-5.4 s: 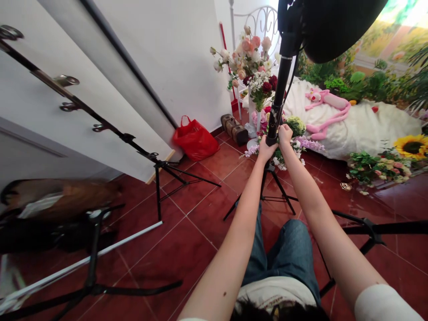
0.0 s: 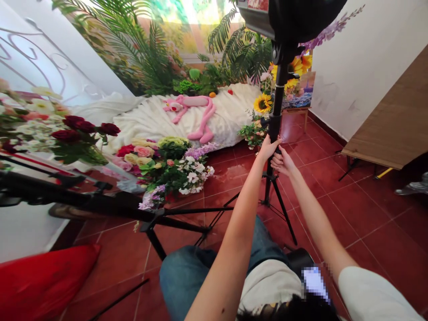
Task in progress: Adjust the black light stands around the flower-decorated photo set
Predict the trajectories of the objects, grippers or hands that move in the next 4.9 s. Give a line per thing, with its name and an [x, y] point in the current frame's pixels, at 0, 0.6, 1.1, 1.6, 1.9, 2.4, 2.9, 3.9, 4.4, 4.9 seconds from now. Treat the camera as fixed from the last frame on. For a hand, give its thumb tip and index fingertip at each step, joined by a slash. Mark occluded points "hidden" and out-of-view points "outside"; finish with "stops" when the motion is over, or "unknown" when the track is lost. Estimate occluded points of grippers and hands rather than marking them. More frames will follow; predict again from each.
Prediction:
black light stand with bowl reflector lamp: [87, 202] [87, 202] [87, 202] [87, 202] [87, 202] [87, 202] [87, 202] [12, 188] [16, 185] [17, 184]
black light stand with boxy LED lamp: [275, 125] [274, 125] [275, 126] [275, 125] [277, 126] [216, 197] stops
left hand: [282, 138]/[278, 136] [282, 140]/[278, 137] [283, 139]/[278, 137] [282, 139]/[279, 137] [270, 151]/[270, 148] [165, 201]/[165, 202] [78, 200]/[70, 199] [90, 188]/[84, 190] stops
right hand: [277, 141]/[283, 158] [275, 154]/[286, 156] [271, 151]/[280, 157] [274, 147]/[280, 158] [273, 146]/[280, 159] [274, 147]/[283, 158] [278, 149]/[279, 159] unknown

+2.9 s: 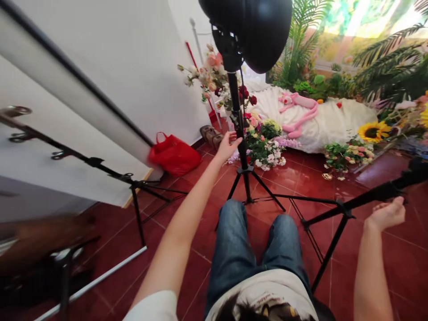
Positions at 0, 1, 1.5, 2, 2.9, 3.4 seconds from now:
black light stand with bowl reflector lamp: [238, 123] [239, 119] [239, 118] [239, 118] [239, 118] [237, 111]

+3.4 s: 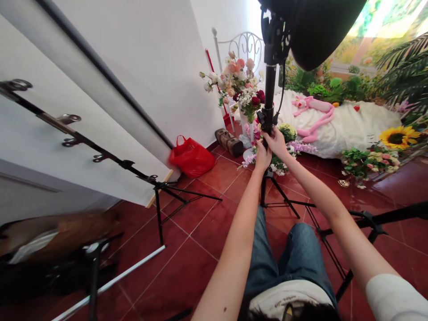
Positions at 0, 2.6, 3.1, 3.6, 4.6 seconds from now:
right hand: [261, 129]/[262, 127] [277, 132]/[269, 140] [274, 128]/[273, 140] unknown

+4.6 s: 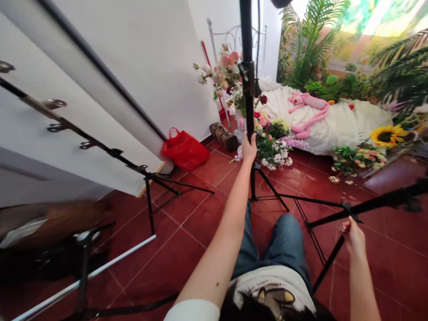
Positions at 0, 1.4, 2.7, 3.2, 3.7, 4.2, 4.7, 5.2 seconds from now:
black light stand with bowl reflector lamp: [249, 111] [313, 137] stops
black light stand with boxy LED lamp: [385, 200] outside outside outside outside outside outside outside
left hand: [254, 133]/[251, 132] [416, 192]/[408, 189] [412, 191]/[405, 188] [410, 188]/[405, 192] outside/[423, 189] outside/[422, 189] [427, 195]/[420, 190] outside/[421, 192]
right hand: [349, 216]/[348, 227] [420, 203]/[411, 218] [407, 170]/outside outside outside [402, 209]/[412, 217] [416, 202]/[409, 214] unknown

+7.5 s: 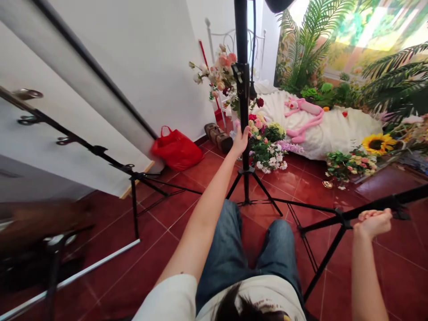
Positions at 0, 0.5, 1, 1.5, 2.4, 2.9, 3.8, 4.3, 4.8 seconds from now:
black light stand with bowl reflector lamp: [244, 107] [234, 98] [232, 99] [235, 100] [235, 103] [234, 103] [233, 105] [233, 115] [237, 116]
left hand: [248, 125]/[250, 129] [247, 127]/[250, 131] [248, 125]/[250, 129] [248, 125]/[250, 131] [249, 126]/[249, 133] [249, 127]/[250, 130] [252, 141]/[247, 134] [253, 137]/[247, 137] [252, 135]/[248, 137]
right hand: [388, 206]/[375, 217] [268, 135]/[271, 150] unknown

